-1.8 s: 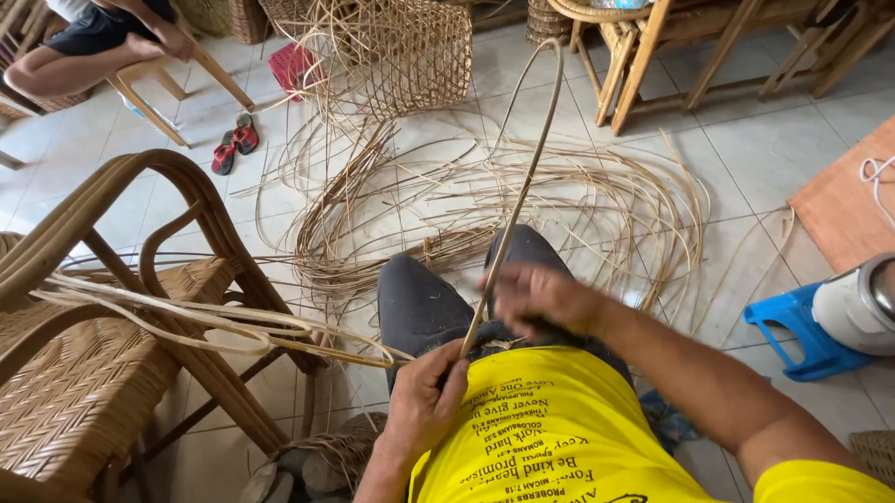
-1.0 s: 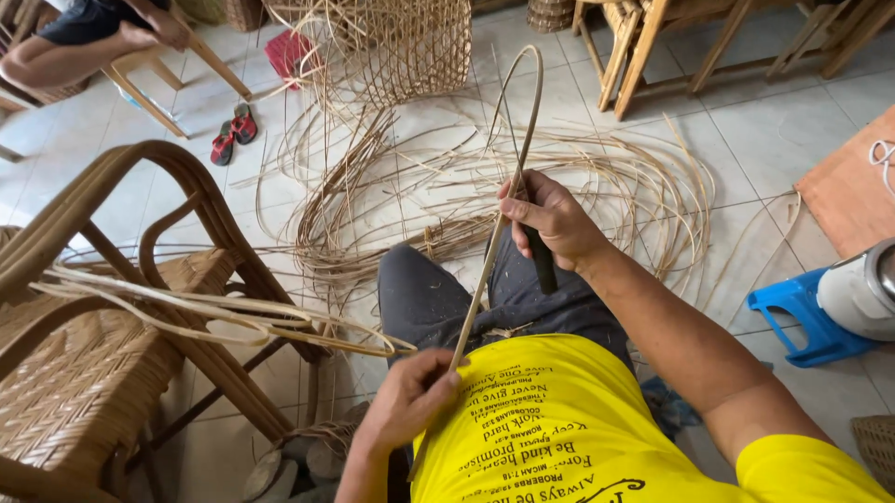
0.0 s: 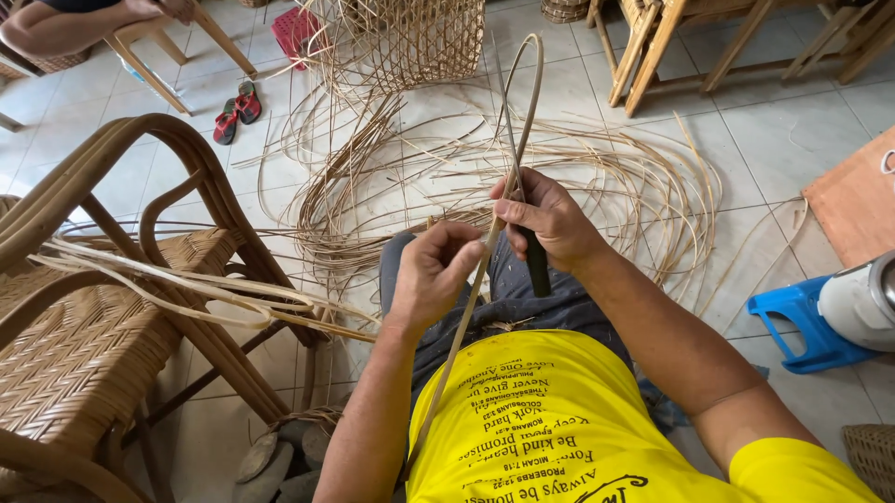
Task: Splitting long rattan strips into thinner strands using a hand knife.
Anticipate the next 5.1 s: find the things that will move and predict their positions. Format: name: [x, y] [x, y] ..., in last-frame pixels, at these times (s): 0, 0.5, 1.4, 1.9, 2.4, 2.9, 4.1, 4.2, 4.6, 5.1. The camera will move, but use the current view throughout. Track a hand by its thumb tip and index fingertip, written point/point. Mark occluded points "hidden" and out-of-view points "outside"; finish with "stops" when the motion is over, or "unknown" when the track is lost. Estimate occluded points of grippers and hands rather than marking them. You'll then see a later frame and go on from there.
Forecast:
black-handled knife: [523, 198] [533, 198] [572, 316] [645, 213] [480, 301] [482, 317] [513, 282] [478, 305] [492, 225] [460, 268]
long rattan strip: [509, 189] [515, 191] [463, 179] [469, 183] [507, 189] [525, 193] [505, 192] [510, 194] [501, 193] [490, 187]
left hand: [480, 245]/[478, 238] [448, 267]/[470, 273] [442, 322]/[451, 303] [448, 328]/[456, 309] [458, 324]/[476, 308] [466, 332]/[479, 298] [457, 347]/[477, 332] [456, 348]/[476, 334] [451, 342]/[468, 317] [453, 292]/[468, 281]
right hand: [499, 201]/[499, 192] [509, 197]/[508, 187] [566, 319]/[525, 309] [647, 211]/[614, 178] [507, 321]/[483, 274] [497, 330]/[462, 311] [501, 274]/[468, 250] [495, 323]/[462, 297] [505, 245]/[493, 229] [481, 281]/[456, 239]

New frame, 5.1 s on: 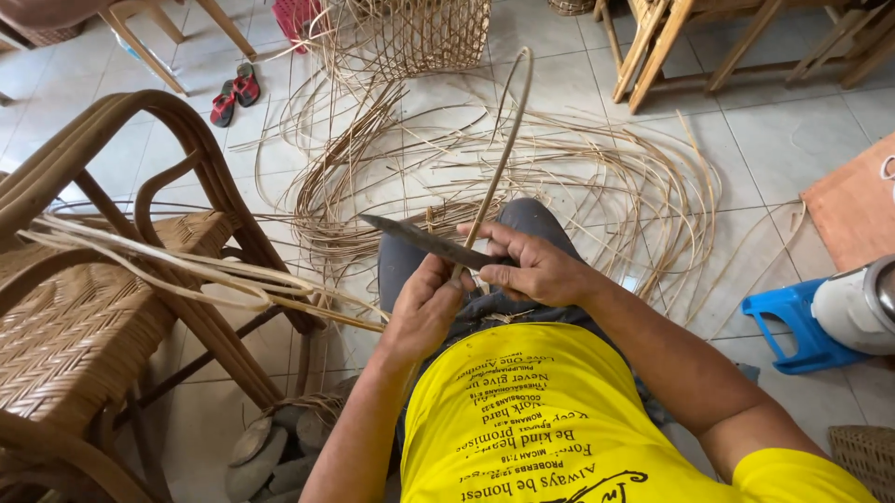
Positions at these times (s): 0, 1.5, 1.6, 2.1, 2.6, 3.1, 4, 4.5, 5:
black-handled knife: [464, 256] [487, 220] [482, 209] [490, 207] [515, 201] [507, 280] [494, 291] [532, 262] [552, 250]
long rattan strip: [498, 175] [475, 194] [483, 192] [498, 191] [514, 198] [486, 182] [527, 185] [533, 187] [530, 196]
left hand: [457, 280]/[473, 269] [438, 295]/[456, 278] [449, 295]/[467, 279] [463, 271]/[470, 263] [424, 247]/[422, 229] [454, 279]/[473, 263] [453, 314]/[472, 288] [462, 314]/[469, 285] [469, 326]/[484, 304]
right hand: [485, 269]/[461, 227] [473, 242]/[467, 224] [466, 229]/[459, 214] [472, 235]/[470, 234] [492, 225]/[492, 219] [491, 248]/[472, 227] [502, 287]/[470, 265] [521, 254]/[490, 228] [538, 232]/[509, 217]

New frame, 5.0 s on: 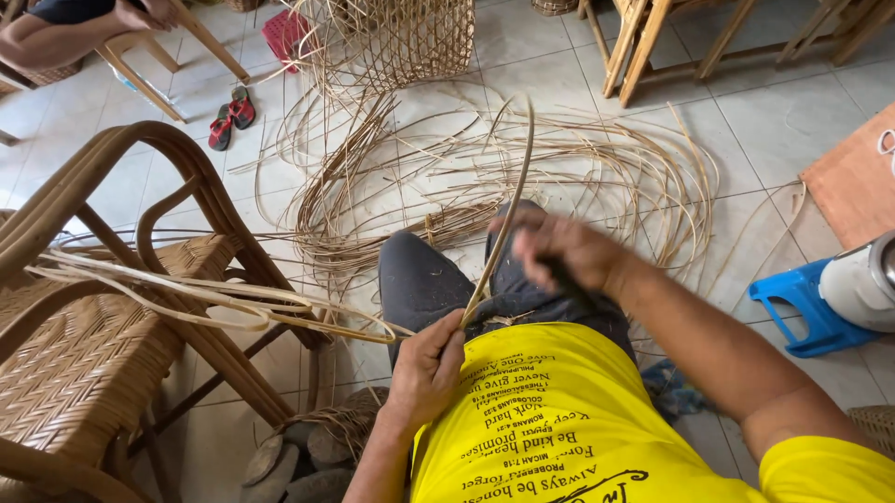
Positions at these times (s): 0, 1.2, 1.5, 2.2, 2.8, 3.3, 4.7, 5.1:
black-handled knife: [540, 254] [520, 204] [511, 218] [526, 200] [516, 209] [495, 219] [608, 249] [464, 306]
long rattan strip: [513, 203] [506, 207] [502, 214] [506, 207] [498, 203] [491, 203] [399, 184] [474, 209]
left hand: [462, 337]/[475, 314] [470, 284]/[467, 289] [414, 251]/[435, 262] [481, 291]/[465, 245] [475, 266]/[483, 269] [457, 271]/[469, 281] [390, 238]/[404, 248] [446, 309]/[461, 315]
right hand: [524, 237]/[494, 225] [496, 223]/[493, 225] [489, 239]/[485, 239] [494, 221]/[496, 220] [484, 236]/[494, 232] [473, 251]/[482, 265] [592, 239]/[595, 238] [476, 310]/[436, 287]

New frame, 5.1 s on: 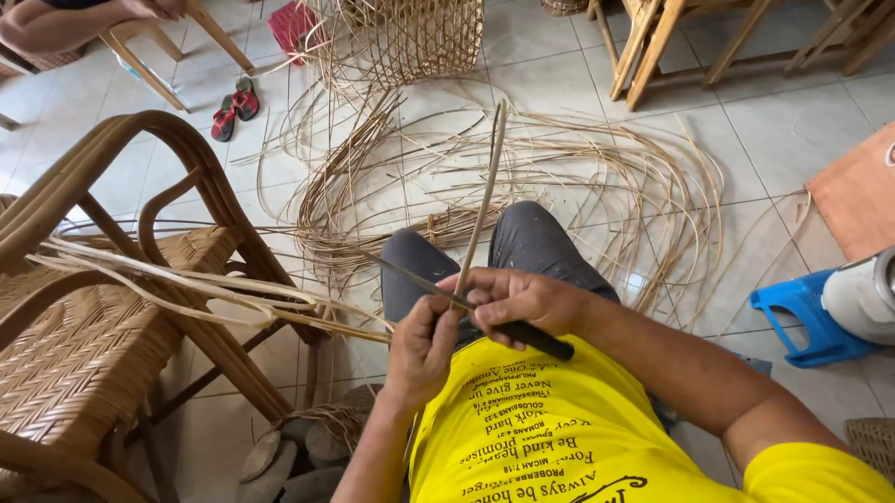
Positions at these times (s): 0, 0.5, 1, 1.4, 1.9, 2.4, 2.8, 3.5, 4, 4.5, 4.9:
black-handled knife: [470, 307] [525, 270] [537, 214] [540, 243] [532, 209] [494, 230] [492, 239] [514, 307] [502, 296] [535, 203] [574, 177]
long rattan strip: [484, 210] [492, 228] [497, 223] [501, 236] [501, 234] [474, 228] [483, 245] [468, 248] [480, 255] [516, 222] [534, 245]
left hand: [452, 310]/[466, 316] [457, 339]/[465, 342] [453, 337]/[467, 343] [465, 351]/[467, 354] [457, 357]/[466, 364] [458, 294]/[472, 293] [459, 316]/[475, 316] [454, 337]/[459, 331] [454, 345]/[458, 335] [462, 349]/[466, 341] [451, 396]/[451, 389]
right hand: [482, 312]/[443, 287] [512, 260]/[473, 239] [538, 216]/[500, 188] [531, 232]/[498, 215] [534, 208]/[503, 195] [484, 252]/[480, 248] [487, 256]/[491, 253] [508, 300]/[465, 275] [492, 284]/[458, 271] [554, 225]/[502, 203] [558, 158]/[553, 166]

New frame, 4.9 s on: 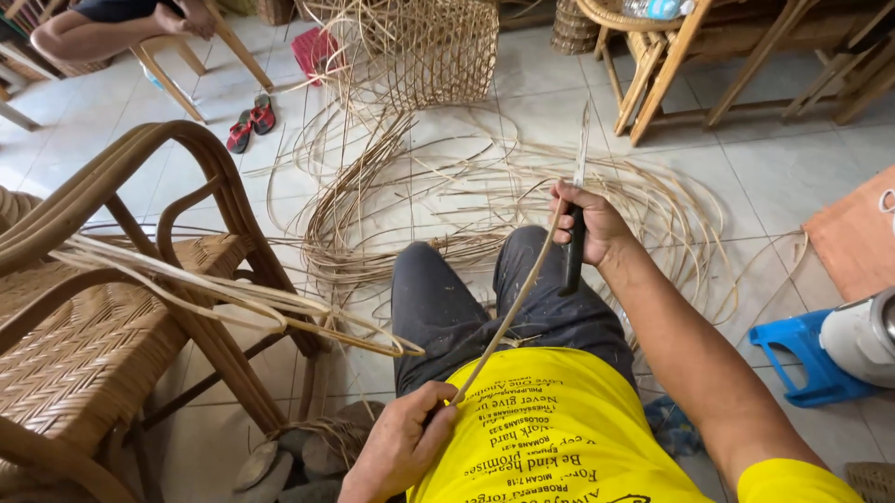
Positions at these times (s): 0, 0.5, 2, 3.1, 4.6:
black-handled knife: [578, 203] [625, 228] [508, 338] [558, 302] [552, 252]
long rattan strip: [538, 265] [576, 299] [523, 218] [577, 216] [512, 228]
left hand: [456, 411]/[456, 405] [466, 421]/[467, 420] [473, 342]/[488, 328] [519, 353]/[538, 326] [492, 345]/[504, 324]
right hand: [562, 184]/[557, 192] [609, 221]/[605, 215] [520, 329]/[467, 306] [570, 312]/[529, 267] [553, 261]/[506, 249]

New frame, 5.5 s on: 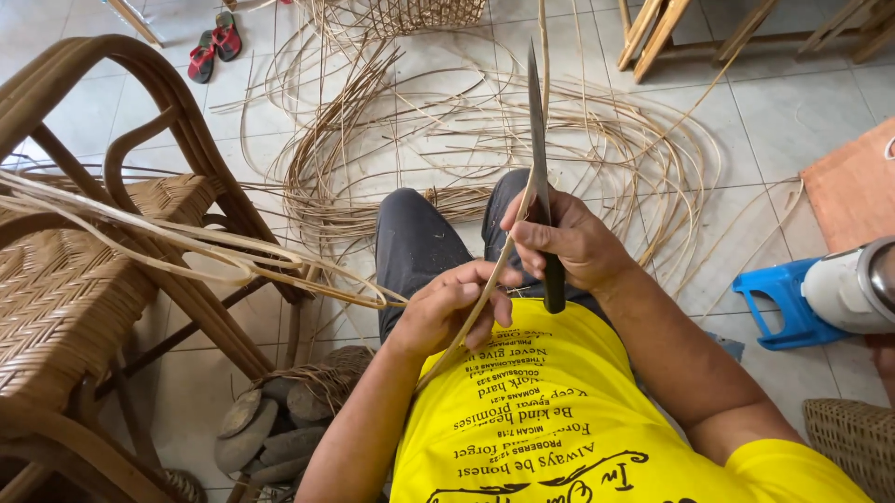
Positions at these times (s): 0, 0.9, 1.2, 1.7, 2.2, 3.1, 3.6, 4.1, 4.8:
black-handled knife: [543, 189] [547, 182] [545, 210] [537, 191] [504, 250] [490, 239] [488, 222] [542, 150] [562, 185]
long rattan strip: [526, 203] [533, 193] [524, 173] [529, 169] [513, 165] [507, 162] [541, 141] [539, 133] [535, 153]
left hand: [469, 293]/[512, 276] [487, 271]/[493, 281] [413, 165]/[422, 166] [486, 264]/[501, 240] [480, 265]/[502, 229] [492, 256]/[518, 244] [500, 239]/[517, 250] [479, 235]/[499, 229] [493, 260]/[503, 255]
right hand: [518, 224]/[508, 221] [521, 218]/[513, 217] [519, 246]/[506, 238] [519, 206]/[504, 188] [513, 264]/[484, 207] [505, 256]/[480, 197] [512, 248]/[496, 176] [543, 168]/[530, 153] [529, 208]/[530, 216]

